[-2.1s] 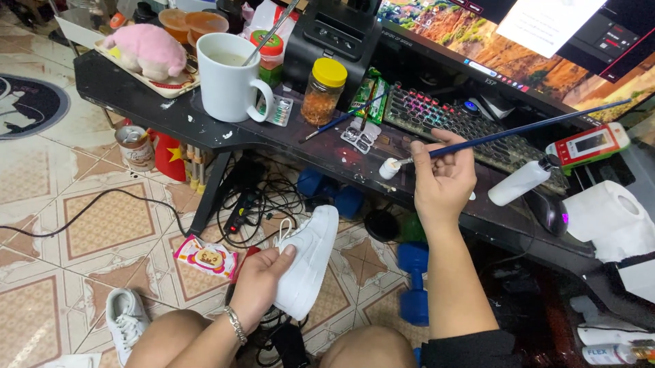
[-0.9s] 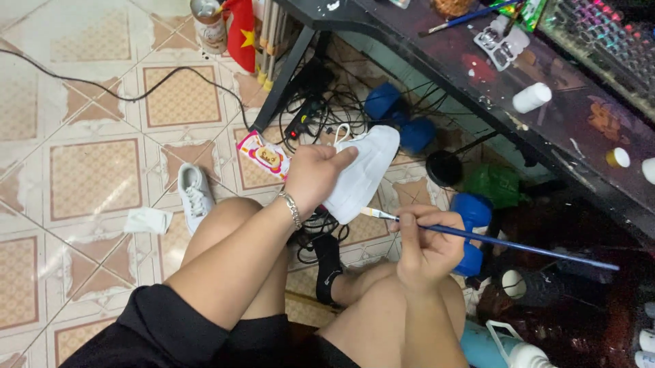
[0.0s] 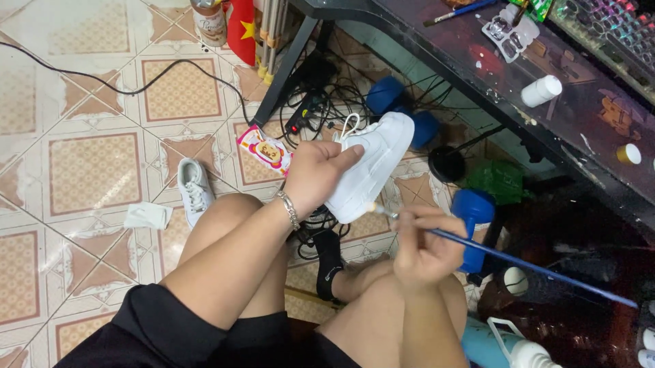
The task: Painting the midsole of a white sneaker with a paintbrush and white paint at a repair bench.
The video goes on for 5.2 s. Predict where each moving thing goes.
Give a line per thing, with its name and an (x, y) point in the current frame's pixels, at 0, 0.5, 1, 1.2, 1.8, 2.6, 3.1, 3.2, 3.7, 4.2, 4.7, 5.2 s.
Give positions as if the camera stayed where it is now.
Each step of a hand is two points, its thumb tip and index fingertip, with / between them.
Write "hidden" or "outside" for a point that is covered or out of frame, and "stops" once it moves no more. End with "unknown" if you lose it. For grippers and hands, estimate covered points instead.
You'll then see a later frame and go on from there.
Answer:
white sneaker: (369, 167) (376, 165) (383, 170) (383, 171) (378, 171) (368, 167) (354, 171) (355, 171) (354, 166) (351, 168) (346, 168) (342, 164)
long blue paintbrush: (501, 257) (510, 269) (516, 265) (517, 279) (515, 269) (487, 283) (471, 295) (469, 287) (444, 287) (421, 295) (405, 297) (396, 289)
left hand: (352, 150)/(349, 167) (355, 152)/(351, 166) (357, 156)/(357, 164) (357, 156)/(357, 164) (357, 158)/(355, 168) (350, 150)/(345, 173) (342, 151)/(335, 174) (342, 151)/(335, 175) (347, 146)/(320, 176) (346, 148)/(319, 178) (337, 145)/(315, 176) (334, 143)/(315, 176)
right hand: (406, 207)/(416, 226) (411, 220)/(423, 237) (415, 209)/(423, 232) (416, 219)/(429, 238) (418, 209)/(427, 228) (387, 211)/(399, 230) (375, 219)/(385, 233) (375, 211)/(385, 225) (357, 236)/(372, 241) (355, 240)/(357, 244) (349, 246)/(352, 248) (357, 241)/(360, 238)

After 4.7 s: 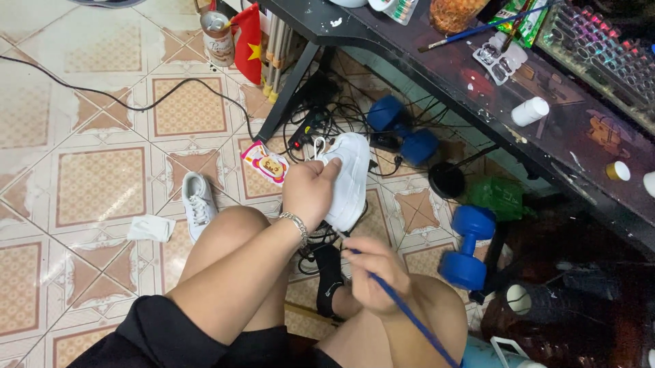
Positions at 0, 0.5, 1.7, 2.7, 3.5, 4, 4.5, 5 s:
white sneaker: (346, 181) (342, 177) (344, 167) (374, 188) stops
long blue paintbrush: (403, 308) (394, 300) (419, 291) (502, 304) (509, 298) (499, 304) stops
left hand: (337, 159)/(316, 188) (334, 157)/(316, 189) (334, 153)/(314, 185) (349, 172)/(348, 183) (348, 174)/(348, 183) stops
right hand: (348, 257)/(351, 259) (355, 252)/(358, 249) (375, 235)/(382, 241) (417, 230)/(422, 246) (425, 221)/(431, 235) (427, 225)/(432, 243) (416, 224)/(419, 244) (415, 227)/(419, 245)

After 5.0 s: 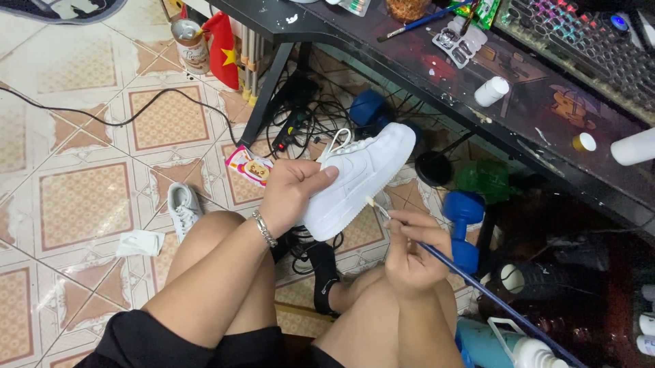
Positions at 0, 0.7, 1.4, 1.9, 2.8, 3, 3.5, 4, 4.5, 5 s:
long blue paintbrush: (479, 286) (490, 262) (486, 279) (490, 279) (479, 285) (483, 285) (481, 287) (476, 272) (481, 274) (478, 283)
left hand: (326, 171)/(328, 176) (326, 170)/(328, 175) (328, 169)/(330, 175) (329, 170)/(330, 177) (326, 168)/(327, 176) (326, 166)/(327, 174) (325, 168)/(327, 174) (334, 167)/(299, 192) (331, 172)/(333, 182) (333, 174)/(334, 183)
right hand: (395, 216)/(400, 233) (407, 209)/(415, 220) (406, 213)/(413, 229) (407, 212)/(415, 231) (388, 216)/(399, 236) (395, 222)/(402, 240) (389, 226)/(397, 245) (385, 236)/(398, 245) (401, 210)/(405, 226) (383, 214)/(389, 230)

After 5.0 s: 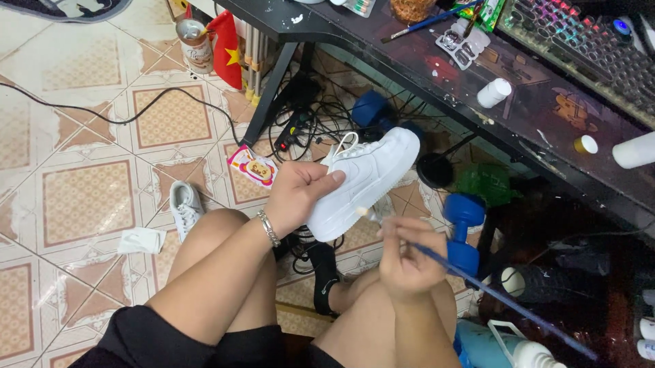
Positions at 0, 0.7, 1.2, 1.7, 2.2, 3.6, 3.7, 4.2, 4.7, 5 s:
white sneaker: (361, 183) (362, 182) (364, 185) (363, 187) (356, 184) (350, 180) (347, 179) (348, 175) (355, 188) (359, 209)
long blue paintbrush: (478, 283) (478, 274) (477, 270) (469, 272) (466, 273) (471, 273) (478, 267) (483, 262) (588, 263) outside
left hand: (335, 174)/(336, 183) (335, 174)/(337, 184) (338, 176)/(337, 189) (340, 174)/(335, 191) (338, 171)/(330, 193) (330, 164)/(326, 187) (329, 164)/(324, 186) (328, 161)/(326, 180) (342, 184)/(317, 195) (347, 201)/(324, 212)
right hand: (384, 214)/(390, 229) (397, 208)/(401, 222) (383, 214)/(389, 226) (366, 221)/(376, 238) (360, 230)/(369, 244) (375, 221)/(386, 233) (381, 223)/(392, 239) (385, 224)/(396, 240) (545, 199)/(557, 225) (594, 68)/(631, 60)

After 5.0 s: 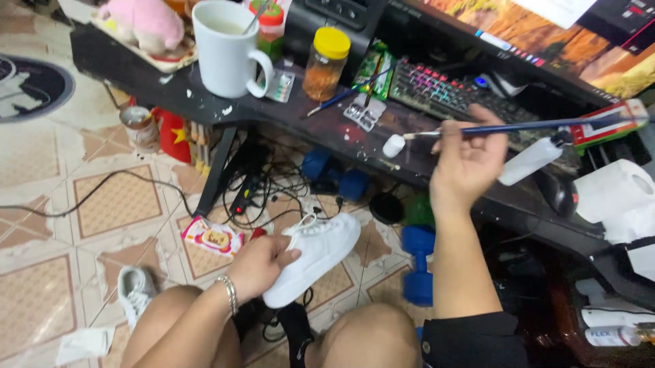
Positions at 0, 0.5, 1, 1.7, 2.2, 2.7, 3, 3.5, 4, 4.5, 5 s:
white sneaker: (311, 258) (321, 251) (321, 252) (311, 232) stops
long blue paintbrush: (522, 127) (517, 107) (531, 124) (425, 276) (411, 293) (416, 293) (424, 291) (415, 282) (419, 294) (429, 291) (417, 295)
left hand: (299, 252)/(278, 266) (305, 235)/(285, 258) (302, 234)/(273, 259) (281, 223)/(283, 228) (283, 225)/(286, 233) (283, 225)/(285, 238) (285, 225)/(285, 240) (289, 225)/(289, 240) stops
right hand: (451, 119)/(472, 111) (420, 122)/(436, 111) (446, 116)/(462, 114) (354, 248)/(366, 262) (329, 253)/(340, 270) (345, 245)/(354, 266) (350, 242)/(356, 261) (336, 247)/(350, 263) (341, 253)/(349, 263) (346, 242)/(356, 258) (340, 248)/(351, 267)

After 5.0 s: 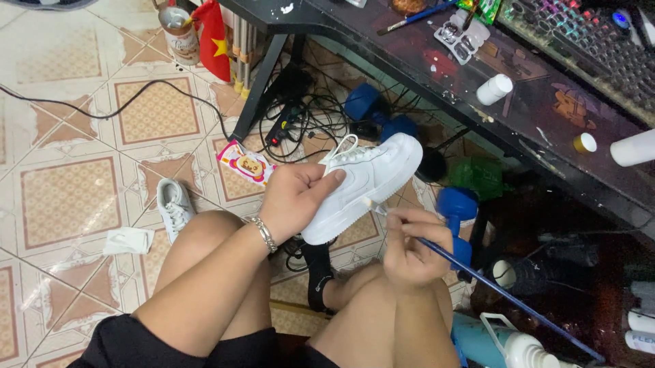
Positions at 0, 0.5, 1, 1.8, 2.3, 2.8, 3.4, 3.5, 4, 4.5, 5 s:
white sneaker: (360, 185) (356, 181) (358, 181) (358, 181) (356, 181) (356, 183) (345, 162) (355, 171) (377, 193) (378, 196) (338, 179)
long blue paintbrush: (477, 277) (439, 279) (428, 280) (493, 278) (489, 281) (493, 275) (465, 255) (456, 255) (443, 267) (433, 272) (496, 264)
left hand: (335, 172)/(330, 189) (327, 169)/(327, 182) (325, 167)/(327, 175) (324, 167)/(327, 176) (322, 166)/(325, 171) (323, 167)/(326, 173) (310, 155)/(310, 159) (313, 167)/(314, 166) (349, 206)/(325, 223) (349, 216)/(333, 224) (317, 170)/(287, 197)
right hand: (392, 207)/(402, 230) (359, 222)/(367, 239) (361, 224)/(367, 243) (413, 208)/(422, 228) (416, 199)/(419, 218) (413, 199)/(420, 218) (464, 198)/(454, 204) (476, 202)/(464, 187) (420, 200)/(446, 181) (413, 203)/(445, 183) (504, 215)/(463, 191)

